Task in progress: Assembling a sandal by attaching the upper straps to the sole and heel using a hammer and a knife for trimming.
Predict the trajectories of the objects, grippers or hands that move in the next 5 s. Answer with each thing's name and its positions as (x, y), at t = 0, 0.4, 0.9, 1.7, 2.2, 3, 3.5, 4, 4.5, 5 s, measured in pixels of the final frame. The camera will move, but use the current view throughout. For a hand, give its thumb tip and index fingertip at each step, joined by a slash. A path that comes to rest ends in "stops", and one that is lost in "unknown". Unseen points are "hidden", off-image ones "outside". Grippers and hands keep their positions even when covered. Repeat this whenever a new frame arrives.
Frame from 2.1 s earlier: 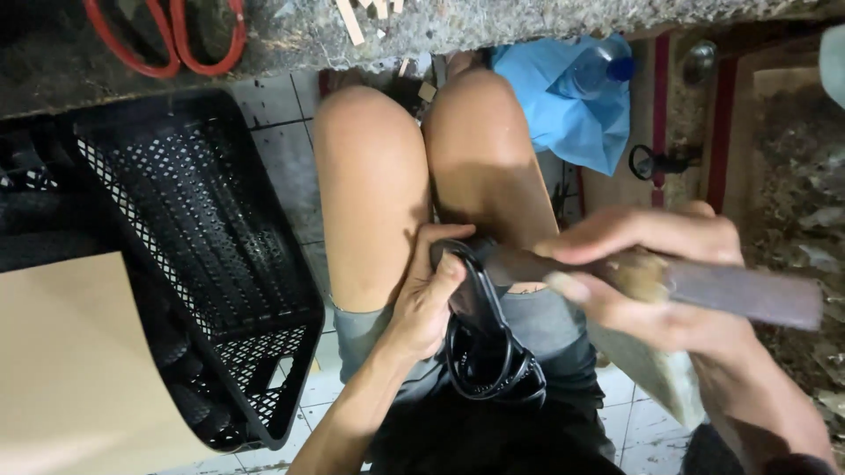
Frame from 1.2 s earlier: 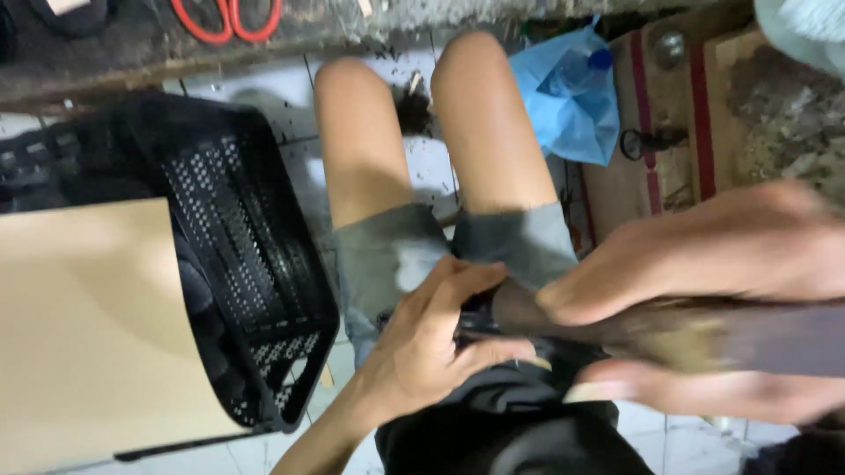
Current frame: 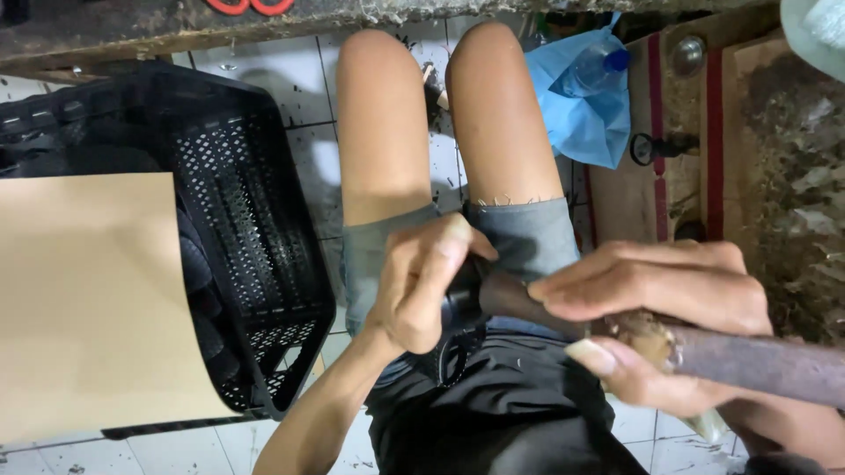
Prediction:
black strappy heeled sandal: (458, 314) (482, 272) (479, 261) (478, 265) (476, 261) (398, 341) (412, 234) (485, 255) stops
hammer with black-wrapped handle: (650, 340) (608, 252) (579, 254) (597, 303) (591, 305) (580, 295) (556, 303) (623, 291) (590, 312) (588, 312)
left hand: (451, 238)/(494, 260) (442, 146)/(492, 182) (443, 139)/(478, 172) (481, 261)/(472, 176) (479, 263)/(473, 176) (470, 277)/(495, 256) (434, 265)/(442, 232) (491, 279)/(499, 257) (495, 283)/(490, 264) (495, 294)/(490, 268)
right hand: (572, 340)/(561, 316) (549, 218)/(543, 218) (526, 219)/(520, 218) (546, 272)/(545, 255) (536, 275)/(537, 264) (519, 303)/(501, 253) (496, 289)/(528, 253) (570, 283)/(564, 267) (528, 292)/(528, 277) (527, 298)/(527, 285)

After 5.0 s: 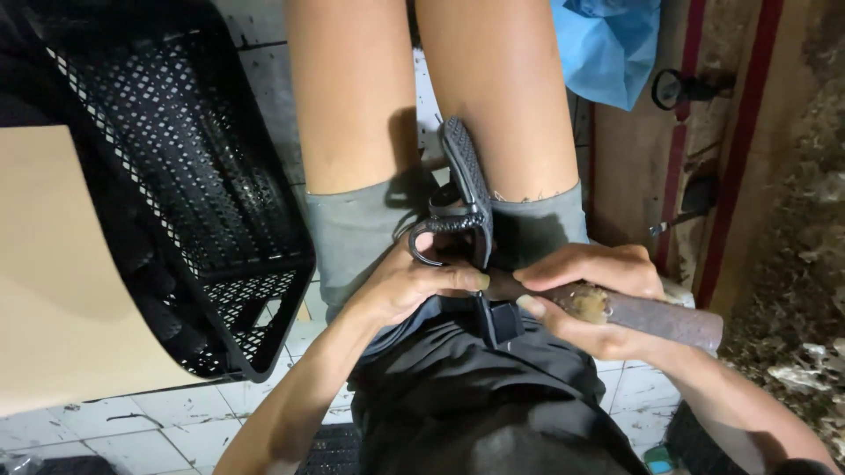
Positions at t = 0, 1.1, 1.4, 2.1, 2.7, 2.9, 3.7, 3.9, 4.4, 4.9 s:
black strappy heeled sandal: (471, 235) (407, 144) (407, 111) (510, 135) (515, 145) (540, 122) (521, 67) (555, 46) (530, 151) (517, 274)
hammer with black-wrapped handle: (590, 305) outside outside outside stops
left hand: (485, 286)/(480, 251) (428, 199)/(440, 168) (432, 177)/(414, 133) (485, 103)/(475, 109) (519, 135)/(499, 116) (518, 120)/(513, 128) (538, 127)/(521, 142) (588, 143)/(559, 152) (479, 160)/(491, 160) (499, 264)/(489, 246)
right hand: (524, 301)/(525, 285) outside unknown

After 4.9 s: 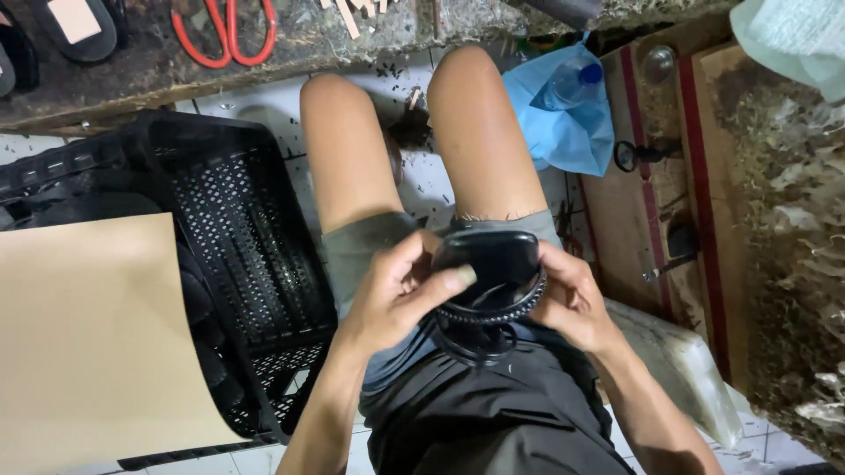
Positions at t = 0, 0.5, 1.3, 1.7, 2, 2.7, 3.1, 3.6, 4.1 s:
black strappy heeled sandal: (486, 288) (498, 345) (498, 323) (451, 229) (497, 234) (455, 229) (441, 183) (393, 40) outside
left hand: (464, 275)/(458, 265) (483, 326)/(475, 316) (455, 372)/(472, 341) (461, 290)/(447, 286) (474, 294)/(446, 235) (459, 249)/(421, 208) (461, 241)/(437, 208) (366, 176)/(331, 130) (383, 172)/(382, 163)
right hand: (523, 305)/(513, 264) (513, 328)/(527, 328) (511, 309)/(548, 327) (485, 320)/(484, 294) (535, 331)/(491, 289) (523, 295)/(471, 303) (464, 301)/(475, 250) (410, 183)/(433, 122) outside

